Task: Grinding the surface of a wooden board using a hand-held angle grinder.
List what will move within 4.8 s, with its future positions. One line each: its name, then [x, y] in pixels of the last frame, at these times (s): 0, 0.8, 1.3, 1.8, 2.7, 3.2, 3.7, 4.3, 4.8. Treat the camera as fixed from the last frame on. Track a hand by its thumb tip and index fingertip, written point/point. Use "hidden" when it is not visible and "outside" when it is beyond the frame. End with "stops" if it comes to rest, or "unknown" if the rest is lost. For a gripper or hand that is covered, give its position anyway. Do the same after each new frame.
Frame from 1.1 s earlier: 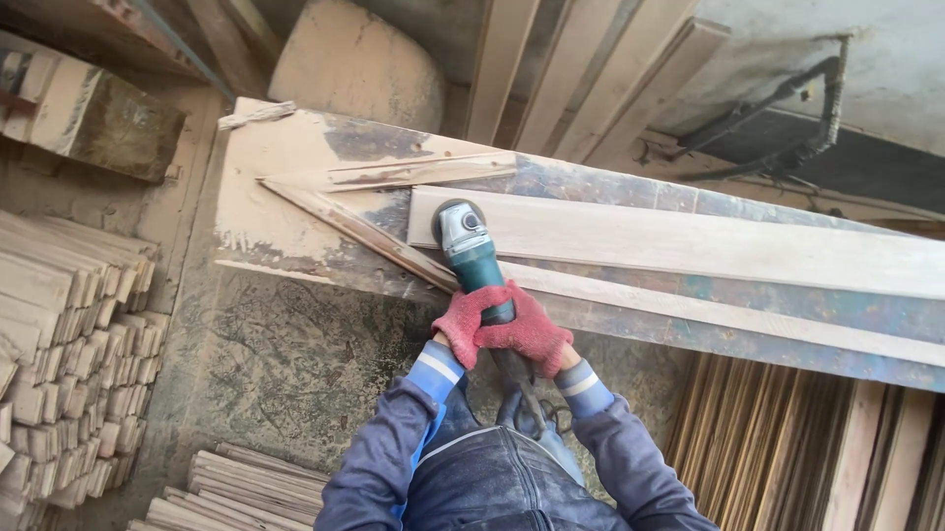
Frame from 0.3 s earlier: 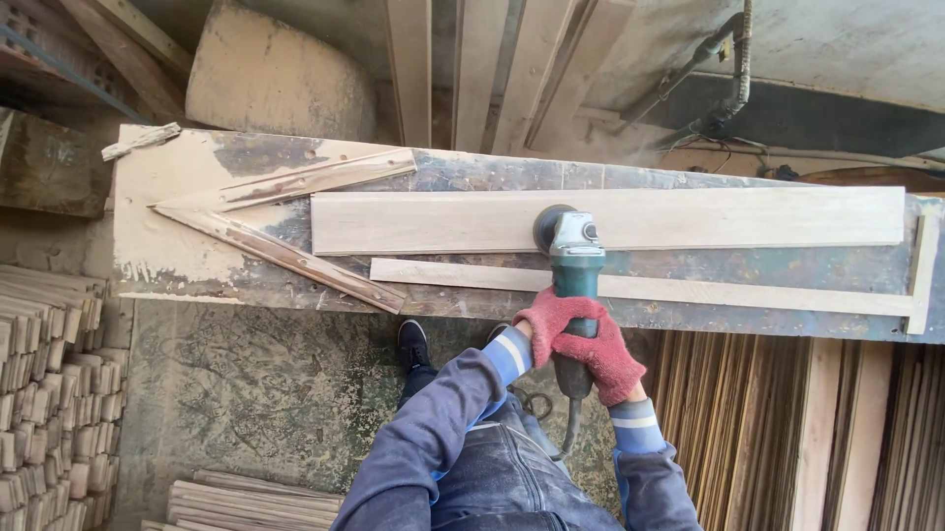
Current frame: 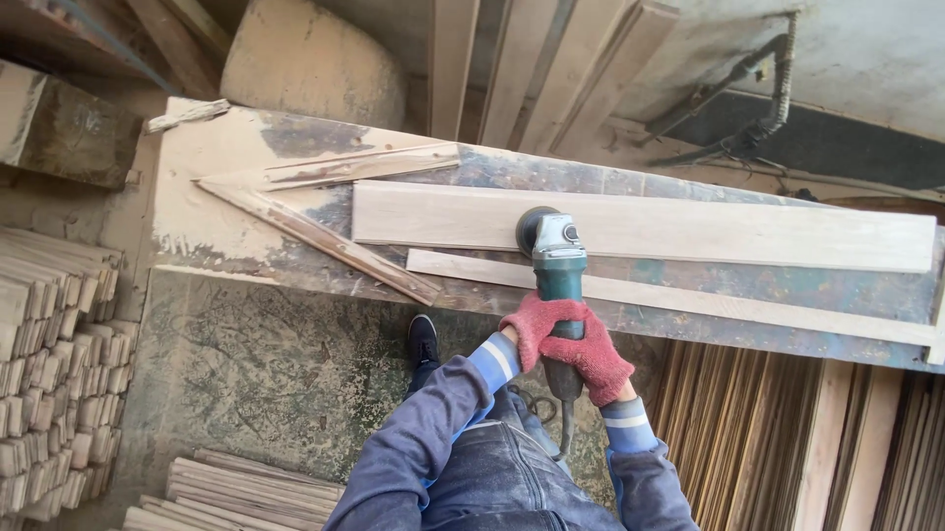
teal angle grinder: [558, 283] [409, 252] [525, 248] [406, 238] [675, 261] [647, 258] [605, 254] [736, 263] [629, 254]
left hand: [591, 310]/[575, 294] [444, 282]/[437, 277] [563, 272]/[546, 263] [430, 265]/[438, 259] [706, 291]/[676, 275] [657, 304]/[646, 280] [628, 275]/[599, 264] [777, 299]/[739, 278] [667, 282]/[640, 267]
right hand: [532, 349]/[549, 315] [387, 331]/[403, 286] [494, 318]/[509, 286] [387, 314]/[406, 265] [650, 315]/[669, 290] [631, 322]/[648, 286] [603, 327]/[611, 281] [709, 312]/[723, 294] [608, 311]/[625, 284]

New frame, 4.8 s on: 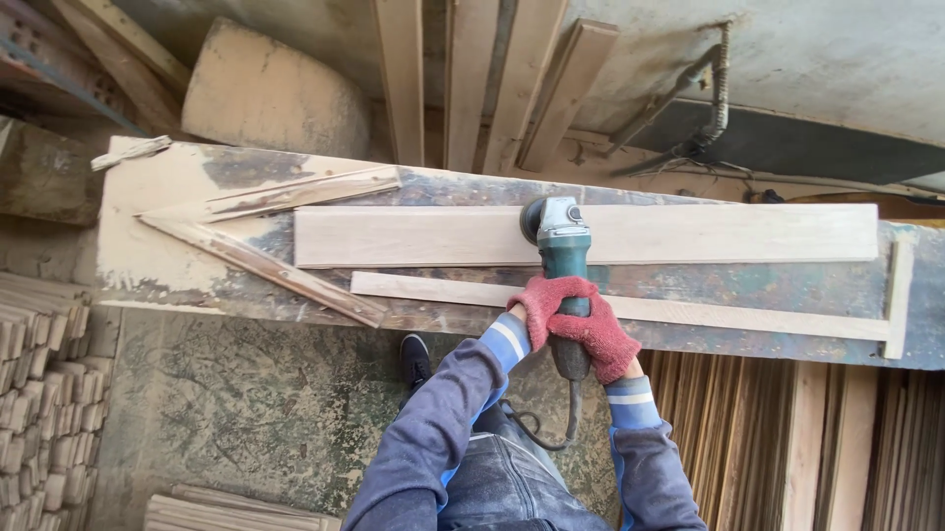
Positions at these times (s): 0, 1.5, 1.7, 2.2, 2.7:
teal angle grinder: [564, 265] [661, 293] [646, 291] [611, 279] [690, 365]
wide pale wooden board: [591, 235] [591, 235] [591, 235] [591, 235] [521, 211]
left hand: [603, 292]/[582, 277] [688, 322]/[662, 307] [676, 320]/[649, 304] [473, 216]/[471, 213] [582, 198]/[566, 180]
right hand: [540, 324]/[560, 296] [632, 353]/[650, 327] [622, 356]/[636, 324] [578, 342]/[592, 312] [648, 414]/[660, 379]

